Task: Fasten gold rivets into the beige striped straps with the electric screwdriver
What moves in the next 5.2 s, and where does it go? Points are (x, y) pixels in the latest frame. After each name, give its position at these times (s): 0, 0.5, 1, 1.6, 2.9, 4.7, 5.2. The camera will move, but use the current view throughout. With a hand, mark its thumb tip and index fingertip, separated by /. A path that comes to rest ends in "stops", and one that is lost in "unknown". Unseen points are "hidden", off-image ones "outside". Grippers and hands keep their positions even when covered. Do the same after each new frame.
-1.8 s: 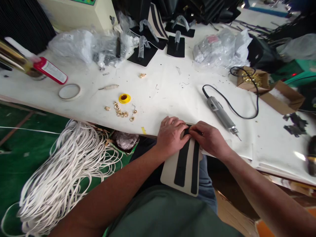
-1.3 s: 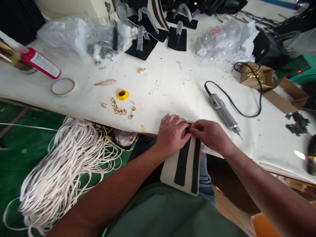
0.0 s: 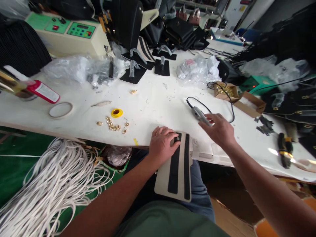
beige and black striped panel with handle: (174, 167) (175, 167) (175, 170) (175, 169) (175, 167) (175, 188) (146, 184)
grey electric screwdriver: (203, 118) (214, 114) (208, 116) (204, 117) (193, 120) (198, 126) (198, 126)
left hand: (179, 142)/(179, 137) (179, 142)/(179, 137) (180, 142)/(179, 137) (179, 142)/(179, 137) (179, 144)/(178, 138) (177, 180)/(174, 171) (144, 187)/(141, 184)
right hand: (198, 124)/(202, 119) (216, 118)/(209, 120) (187, 121)/(191, 127) (182, 123)/(187, 131) (175, 127)/(180, 134) (173, 172)/(176, 168) (127, 126)/(128, 125)

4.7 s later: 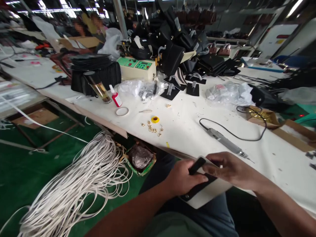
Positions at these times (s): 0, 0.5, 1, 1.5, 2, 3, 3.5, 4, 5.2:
beige and black striped panel with handle: (205, 184) (177, 176) (174, 175) (175, 176) (178, 177) (183, 162) (214, 170) (221, 182) (222, 188)
gold ring rivet fitting: (161, 129) (161, 129) (161, 131) (160, 130) (160, 130) (188, 155) (213, 162) (221, 172) (219, 178)
left hand: (207, 179)/(203, 173) (176, 178)/(172, 176) (173, 176)/(172, 173) (173, 177)/(171, 176) (177, 180)/(172, 179) (180, 163)/(180, 163) (201, 159)/(210, 163) (209, 172)/(216, 174) (212, 179)/(219, 182)
right hand: (206, 168)/(207, 167) (164, 129)/(164, 129) (162, 130)/(163, 131) (162, 131)/(162, 131) (160, 130)/(160, 129) (188, 156)/(188, 154) (219, 166)/(210, 163) (228, 174)/(219, 172) (226, 181)/(219, 179)

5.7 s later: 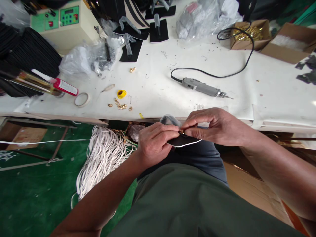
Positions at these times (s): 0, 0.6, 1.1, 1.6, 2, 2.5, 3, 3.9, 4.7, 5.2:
beige and black striped panel with handle: (183, 140) (182, 140) (170, 139) (170, 135) (170, 136) (171, 137) (169, 134) (171, 129) stops
small flat-head rivet screw: hidden hidden (162, 155) (168, 146) (168, 146) (168, 146) stops
left hand: (174, 136)/(181, 137) (176, 139)/(182, 140) (179, 123)/(179, 120) (178, 114)/(177, 109) (178, 115)/(178, 107) (180, 115)/(179, 111) (178, 111)/(182, 107) stops
right hand: (187, 136)/(181, 132) (189, 139)/(183, 136) (184, 121)/(193, 124) (181, 110)/(187, 114) (181, 110)/(187, 113) (183, 107)/(180, 104) (183, 107)/(181, 100) (268, 69)/(271, 68) (259, 77)/(255, 79) (259, 77)/(254, 80)

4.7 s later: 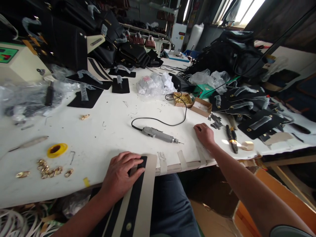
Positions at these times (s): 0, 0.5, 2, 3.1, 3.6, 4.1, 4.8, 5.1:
beige and black striped panel with handle: (133, 199) (132, 200) (132, 202) (135, 204) (136, 206) (134, 211) (135, 210) (136, 209)
small flat-head rivet screw: hidden hidden hidden hidden (155, 159) (140, 168) hidden hidden
right hand: (196, 127)/(194, 128) (196, 128)/(194, 129) (195, 129)/(193, 130) (195, 128)/(195, 128) (158, 158)/(159, 159) (143, 168)/(142, 171) (141, 166)/(145, 167) (142, 166)/(144, 167)

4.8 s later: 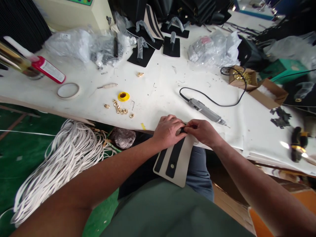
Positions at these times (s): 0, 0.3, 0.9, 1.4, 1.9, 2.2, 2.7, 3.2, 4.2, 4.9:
grey electric screwdriver: (206, 111) (206, 111) (205, 108) (236, 102) (223, 104) (220, 105) (218, 106) (215, 109) (217, 110) (209, 111)
right hand: (185, 129)/(186, 130) (186, 129)/(186, 130) (204, 115)/(207, 109) (230, 101)/(214, 104) (196, 108)/(199, 117) (194, 109)/(198, 120) (191, 113)/(194, 121) (187, 118)/(192, 127) (189, 115)/(192, 122) (184, 117)/(189, 125)

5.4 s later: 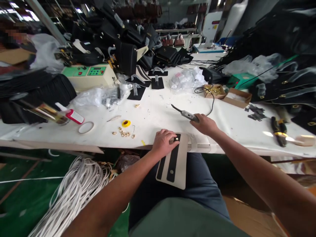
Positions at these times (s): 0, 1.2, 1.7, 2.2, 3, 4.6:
beige and black striped panel with handle: (173, 161) (168, 154) (175, 156) (175, 162) (173, 159) (173, 149)
grey electric screwdriver: (191, 117) (198, 123) stops
gold ring rivet fitting: hidden (168, 141) (173, 144) (175, 147) (170, 137) hidden
left hand: (178, 142)/(177, 137) (163, 144)/(168, 145) (168, 147)/(173, 147) (168, 149)/(171, 158) (163, 139)/(168, 137) (173, 148)/(174, 156)
right hand: (191, 120)/(193, 117) (175, 151)/(175, 146) (176, 147)/(176, 147) (177, 149)/(172, 150) (185, 144)/(185, 145) (181, 167)/(175, 167)

